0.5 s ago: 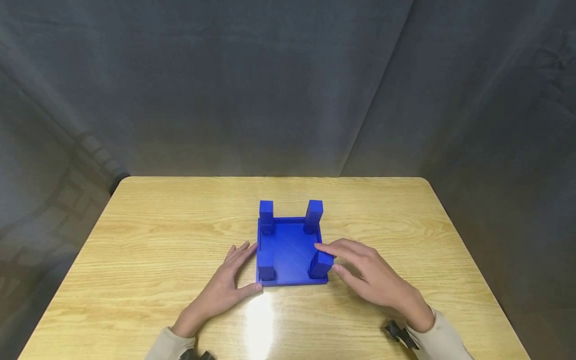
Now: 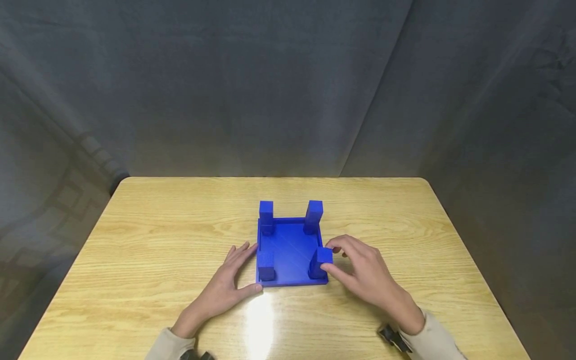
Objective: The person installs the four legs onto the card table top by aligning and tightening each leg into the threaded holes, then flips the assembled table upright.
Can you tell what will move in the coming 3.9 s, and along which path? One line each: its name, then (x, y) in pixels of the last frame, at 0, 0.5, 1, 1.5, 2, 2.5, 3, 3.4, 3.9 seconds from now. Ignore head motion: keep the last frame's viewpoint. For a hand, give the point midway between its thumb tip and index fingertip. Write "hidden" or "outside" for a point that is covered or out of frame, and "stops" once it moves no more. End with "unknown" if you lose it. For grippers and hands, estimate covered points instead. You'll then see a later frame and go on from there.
right hand: (328, 259) (327, 254) (326, 260) (328, 260) (330, 262) (334, 258) (339, 265) (330, 270) (326, 265)

